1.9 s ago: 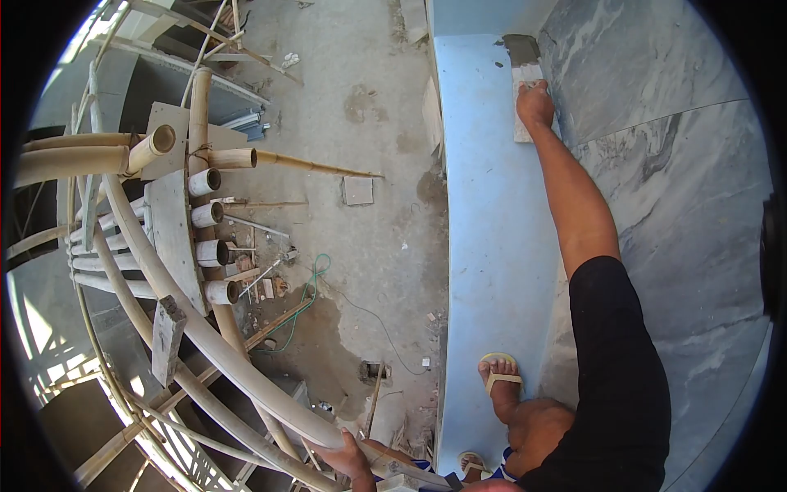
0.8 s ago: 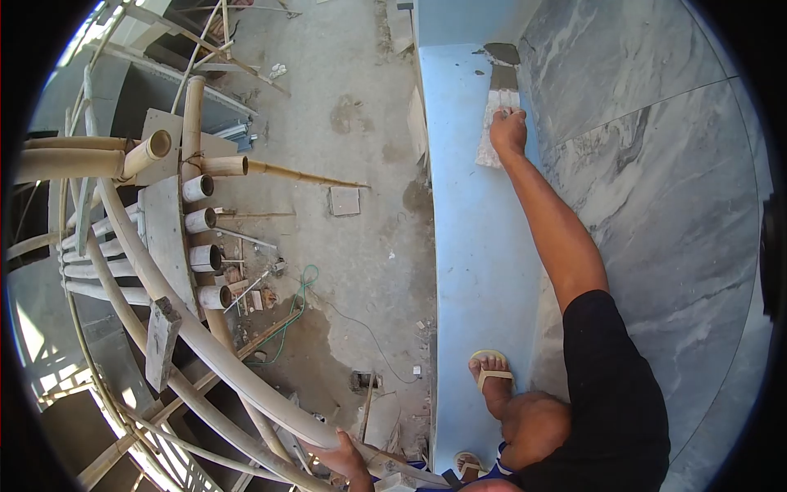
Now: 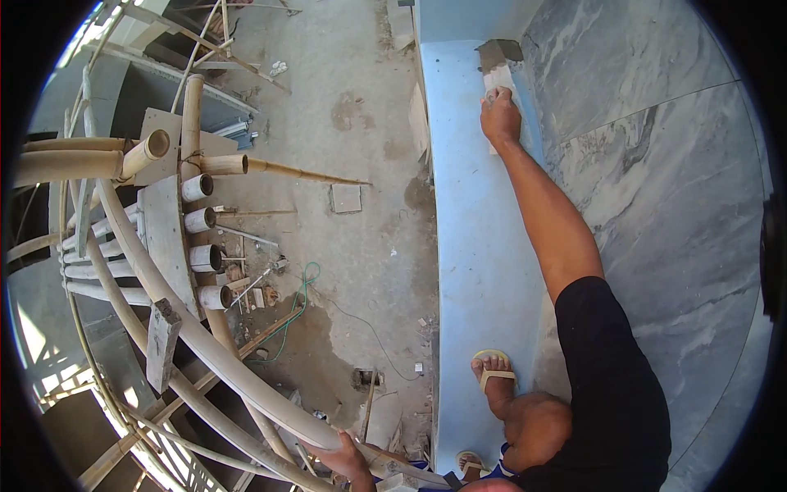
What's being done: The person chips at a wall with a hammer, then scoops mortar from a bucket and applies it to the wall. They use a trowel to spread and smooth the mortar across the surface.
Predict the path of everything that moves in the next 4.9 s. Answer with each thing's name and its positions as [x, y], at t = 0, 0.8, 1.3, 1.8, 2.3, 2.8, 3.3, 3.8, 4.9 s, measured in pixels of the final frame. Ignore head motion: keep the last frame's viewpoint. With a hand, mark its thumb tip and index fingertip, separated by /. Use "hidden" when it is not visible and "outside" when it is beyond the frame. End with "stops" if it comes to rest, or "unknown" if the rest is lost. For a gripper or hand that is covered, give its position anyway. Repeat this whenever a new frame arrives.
rectangular plastering trowel: [499, 97] [435, 114] [487, 151] [513, 113] [507, 87] [509, 101] [512, 88] [515, 106] [508, 89]
right hand: [483, 101]/[498, 96] [426, 134]/[441, 117] [487, 149]/[503, 138] [513, 110]/[526, 106] [504, 81]/[512, 80] [506, 91]/[514, 90] [505, 85]/[514, 84] [514, 101]/[524, 99] [508, 84]/[518, 85]

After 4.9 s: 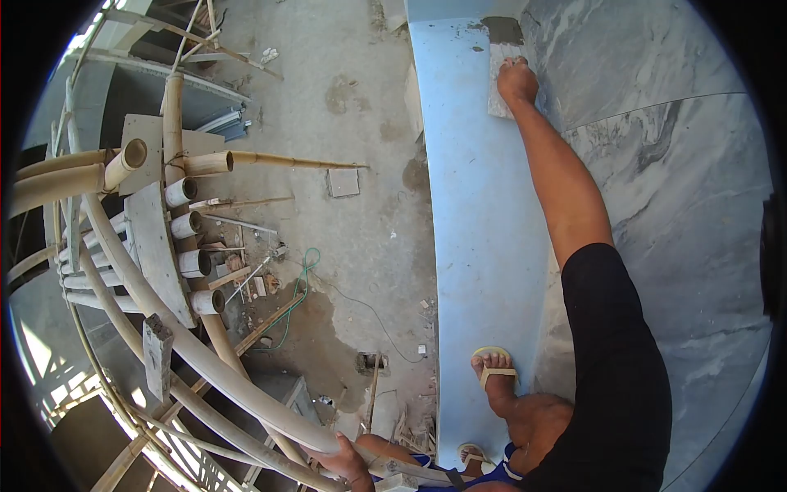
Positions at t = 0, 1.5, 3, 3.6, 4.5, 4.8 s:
rectangular plastering trowel: [508, 70] [516, 105] [509, 82] [512, 75] [503, 70] [513, 69]
right hand: [507, 65]/[518, 65] [515, 102]/[529, 96] [505, 77]/[515, 71] [510, 69]/[520, 68] [498, 64]/[504, 57] [508, 63]/[515, 58]

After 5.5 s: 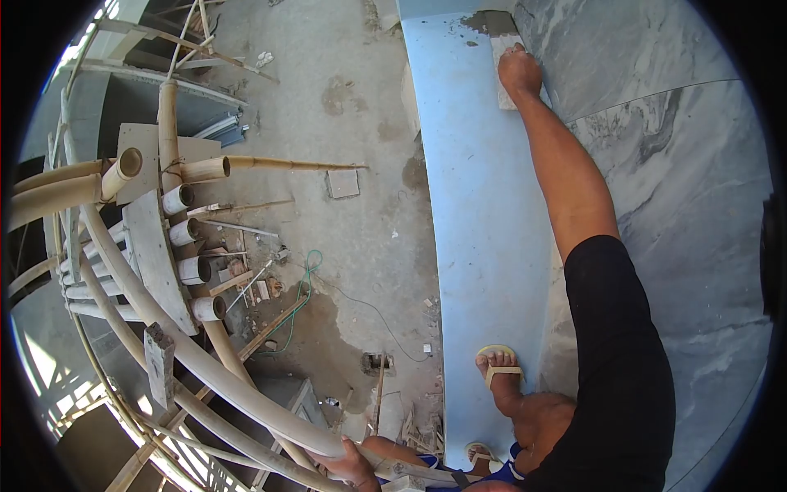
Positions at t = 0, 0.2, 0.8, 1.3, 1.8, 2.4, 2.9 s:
rectangular plastering trowel: [510, 60] [510, 61] [501, 79] [500, 67] [503, 68] [506, 79] [494, 85]
right hand: [509, 50]/[514, 50] [510, 51]/[516, 52] [501, 74]/[512, 72] [492, 60]/[502, 56] [498, 60]/[508, 57] [507, 72]/[519, 69] [498, 78]/[508, 73]

